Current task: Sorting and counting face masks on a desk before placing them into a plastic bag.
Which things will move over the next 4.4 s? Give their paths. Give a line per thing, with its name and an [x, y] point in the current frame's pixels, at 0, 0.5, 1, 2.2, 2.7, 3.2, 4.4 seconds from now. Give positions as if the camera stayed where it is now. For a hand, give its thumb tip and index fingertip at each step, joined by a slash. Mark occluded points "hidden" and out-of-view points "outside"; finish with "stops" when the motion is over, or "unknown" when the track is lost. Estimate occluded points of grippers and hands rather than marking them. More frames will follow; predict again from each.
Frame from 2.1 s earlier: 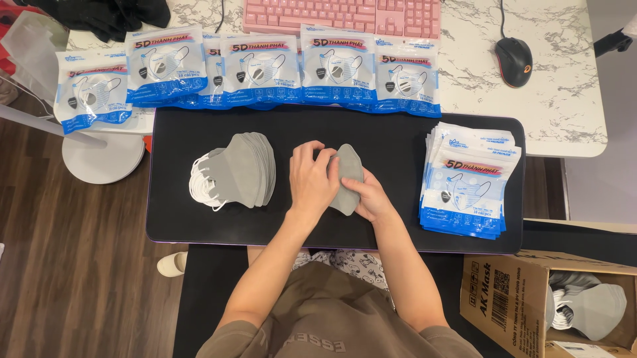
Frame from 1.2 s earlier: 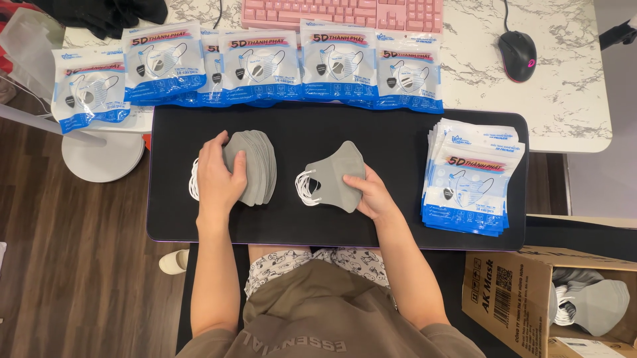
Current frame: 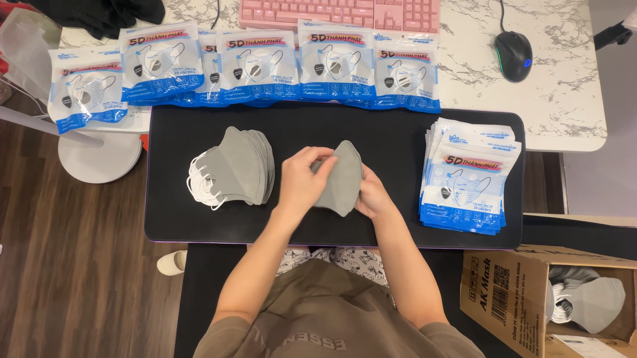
grey face mask: [231, 166] [231, 166] [231, 166] [238, 165] [253, 169] [339, 177] hidden
left hand: [334, 159]/[333, 153] [335, 155]/[333, 152] [331, 164]/[328, 155] [229, 146]/[218, 141] [232, 153]/[231, 153] [330, 156]/[328, 152] [426, 186]/[422, 167]

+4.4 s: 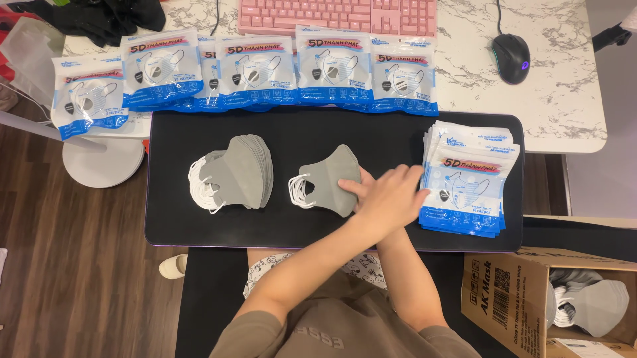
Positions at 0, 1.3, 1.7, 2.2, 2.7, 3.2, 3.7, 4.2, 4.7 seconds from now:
bunch of grey face masks: [331, 181] [374, 196] [367, 204] [362, 211] [358, 213] hidden hidden hidden hidden
blue and white plastic mask bag: [467, 187] [324, 183] [316, 180] [307, 184] [316, 171] [344, 194] [334, 197] [352, 195] [344, 220]
left hand: [424, 189]/[419, 169] [364, 189]/[351, 179] [351, 221]/[352, 184] [334, 203]/[340, 197] [339, 211]/[346, 196] [356, 242]/[383, 223] [350, 229]/[367, 214] [334, 225]/[355, 208] [316, 215]/[322, 210]
right hand: [336, 179]/[337, 166] [362, 193]/[365, 178] [351, 206]/[359, 191] [356, 214]/[360, 211] [344, 217]/[351, 209] [359, 210]/[360, 201] [352, 207]/[355, 197] [347, 215]/[354, 202] [376, 221]/[375, 214]

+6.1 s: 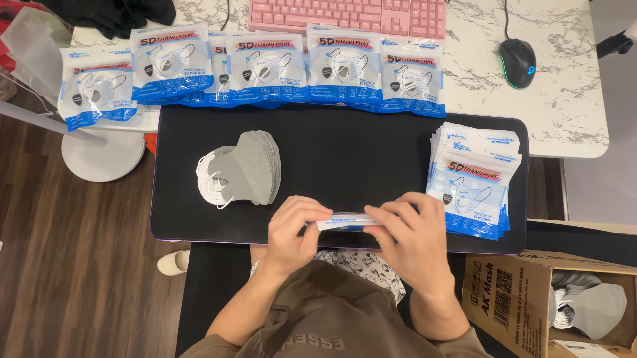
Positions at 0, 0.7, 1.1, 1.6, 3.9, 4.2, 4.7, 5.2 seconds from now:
blue and white plastic mask bag: [348, 222] [348, 225] [348, 228] [339, 176] [417, 76] stops
bunch of grey face masks: hidden hidden hidden hidden [258, 166] [258, 166] [245, 170] [267, 181]
left hand: [324, 212]/[330, 220] [339, 219]/[344, 225] [342, 225]/[348, 230] [337, 218]/[329, 218] [254, 160]/[252, 151] [251, 154]/[236, 138] [233, 151]/[226, 146] [260, 165]/[254, 154]
right hand: [366, 221]/[368, 212] [357, 219]/[351, 223] [361, 221]/[351, 227] [342, 241]/[358, 200] outside [416, 344]/[409, 346] [414, 322]/[405, 321] [395, 193]/[368, 181]

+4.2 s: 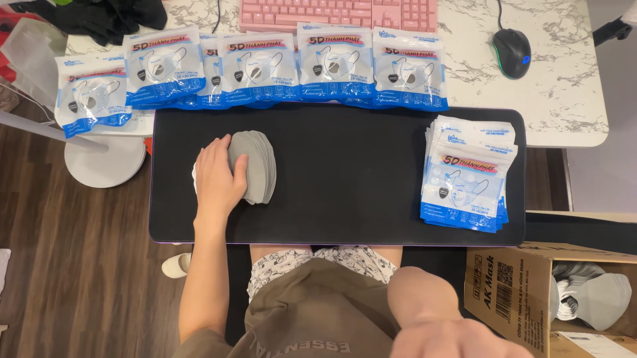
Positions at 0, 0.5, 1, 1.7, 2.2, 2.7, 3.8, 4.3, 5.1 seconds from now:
bunch of grey face masks: [249, 167] [238, 171] [256, 181] [338, 179] [334, 175] [333, 174] [332, 175] [346, 170] [338, 178]
grey face mask: hidden hidden hidden [243, 167] [243, 167] [243, 167] [243, 167] [320, 186] hidden
left hand: [244, 155]/[228, 140] [226, 153]/[219, 148] [251, 166]/[245, 155] [310, 160]/[300, 147] [233, 155]/[233, 143] [232, 157]/[230, 144] [232, 155]/[225, 149] [310, 164]/[307, 160] [326, 160]/[322, 149]
right hand: [419, 339]/[413, 341] [418, 318]/[409, 317] [386, 188]/[359, 177] [362, 152]/[325, 150] [360, 154]/[329, 144] [352, 159]/[323, 150] [348, 164]/[326, 151] [357, 158]/[332, 151] [340, 176]/[330, 163]

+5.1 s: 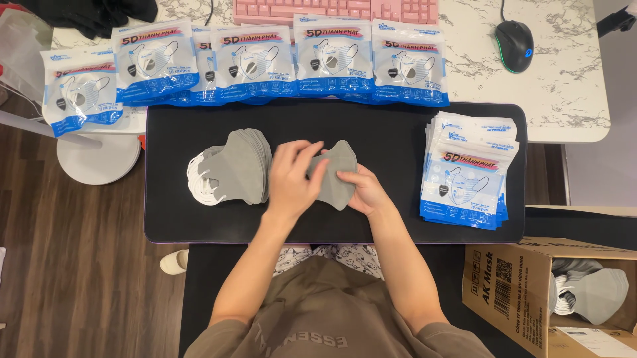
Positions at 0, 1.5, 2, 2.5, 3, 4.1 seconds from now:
grey face mask: [236, 167] [235, 165] [336, 178] hidden hidden hidden
left hand: [324, 157]/[321, 145] [225, 146]/[223, 138] [330, 156]/[330, 147] [331, 155]/[329, 147] [240, 142]/[238, 130] [219, 146]/[217, 146]

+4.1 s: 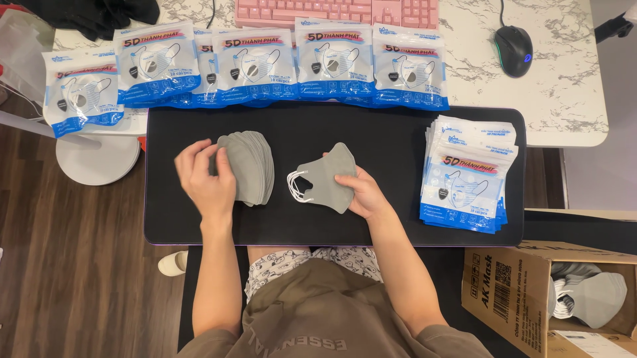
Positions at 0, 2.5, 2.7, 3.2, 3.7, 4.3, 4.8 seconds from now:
grey face mask: hidden [238, 170] [238, 170] [238, 166] [302, 184] [337, 177] hidden
left hand: [221, 148]/[219, 148] [317, 291]/[324, 292] [248, 161]/[246, 143] [229, 148]/[220, 143] [289, 161]/[288, 152] [327, 155]/[326, 151] [316, 155]/[311, 145]

